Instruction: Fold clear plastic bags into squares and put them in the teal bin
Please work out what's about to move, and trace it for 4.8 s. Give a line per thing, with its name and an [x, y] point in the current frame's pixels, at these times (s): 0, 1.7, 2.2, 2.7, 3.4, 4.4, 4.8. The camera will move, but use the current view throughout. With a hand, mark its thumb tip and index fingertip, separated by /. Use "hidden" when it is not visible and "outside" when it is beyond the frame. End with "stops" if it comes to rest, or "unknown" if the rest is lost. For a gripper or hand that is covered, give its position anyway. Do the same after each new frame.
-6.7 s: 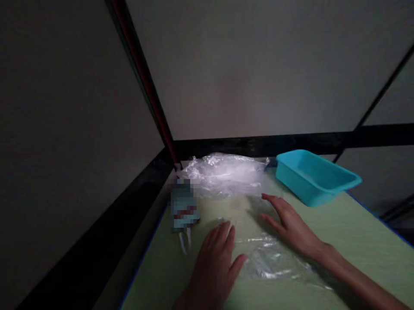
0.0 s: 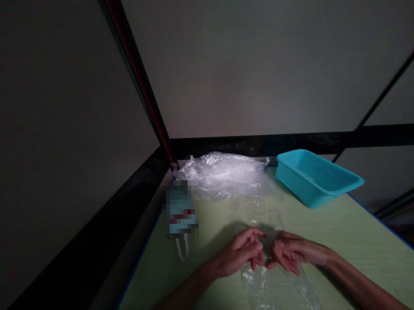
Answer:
clear plastic bag: [272, 269] [268, 257] [268, 255] [267, 256] [273, 253] [264, 242] [264, 240]
left hand: [266, 246]/[267, 240] [258, 253]/[264, 248] [259, 255]/[266, 251] [254, 253]/[275, 261] [266, 273]/[265, 271] [244, 243]/[247, 224] [246, 255]/[247, 218]

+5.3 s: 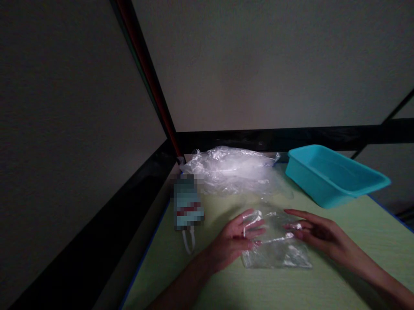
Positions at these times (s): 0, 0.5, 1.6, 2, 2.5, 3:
clear plastic bag: [274, 239] [276, 245] [277, 249] [277, 247] [274, 243] [274, 245]
left hand: [256, 250]/[254, 212] [257, 239]/[257, 216] [252, 244]/[263, 227] [281, 298]/[293, 253] outside/[295, 259] outside/[299, 271]
right hand: [295, 232]/[282, 213] [293, 240]/[284, 234] [292, 244]/[279, 228] [291, 238]/[281, 221] [288, 223]/[283, 212] [287, 221]/[285, 211]

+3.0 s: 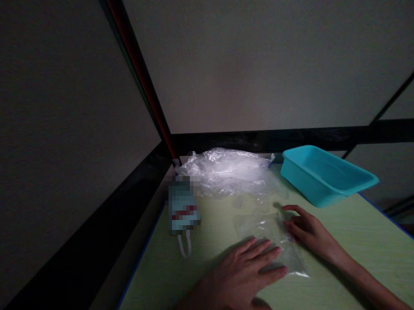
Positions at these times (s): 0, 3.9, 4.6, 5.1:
left hand: outside/[295, 271] [279, 299]/[281, 261] [277, 296]/[278, 261] [277, 296]/[276, 260]
right hand: [283, 221]/[281, 211] [316, 297]/[292, 277] [306, 293]/[286, 275] [308, 282]/[288, 269]

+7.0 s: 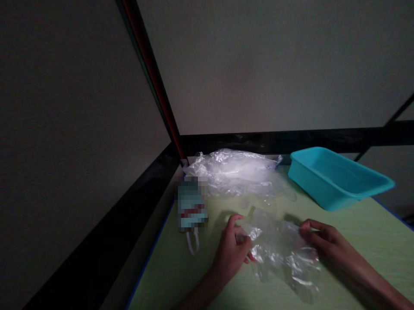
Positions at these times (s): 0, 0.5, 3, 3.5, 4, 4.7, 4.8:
clear plastic bag: [282, 249] [268, 260] stops
left hand: [251, 239]/[244, 221] [233, 227]/[229, 208] [258, 233]/[264, 244] stops
right hand: [297, 228]/[302, 239] [296, 236]/[291, 237] unknown

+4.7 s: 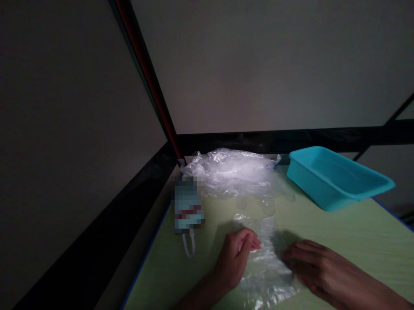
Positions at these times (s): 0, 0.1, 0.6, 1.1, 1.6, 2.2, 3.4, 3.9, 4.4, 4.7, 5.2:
clear plastic bag: [264, 261] [264, 260] [263, 248] [258, 232] [257, 231] [259, 234] [262, 233] [261, 233] [259, 234] [260, 234] [264, 239]
left hand: [256, 233]/[261, 245] [255, 232]/[261, 244] [254, 233]/[259, 243] [232, 221]/[233, 221] [231, 226]/[230, 218] [232, 231]/[233, 220] [288, 261]/[274, 222] [276, 260]/[259, 220] [263, 258]/[250, 217] [265, 264]/[255, 221] [248, 252]/[253, 222]
right hand: [297, 268]/[292, 277] [300, 268]/[288, 272] [293, 251]/[293, 258] [282, 230]/[286, 231] [282, 232]/[282, 228] [283, 230]/[285, 227] [268, 248]/[260, 222] [269, 246]/[261, 219] [274, 241]/[265, 215] [285, 232]/[275, 214] [286, 233]/[275, 220]

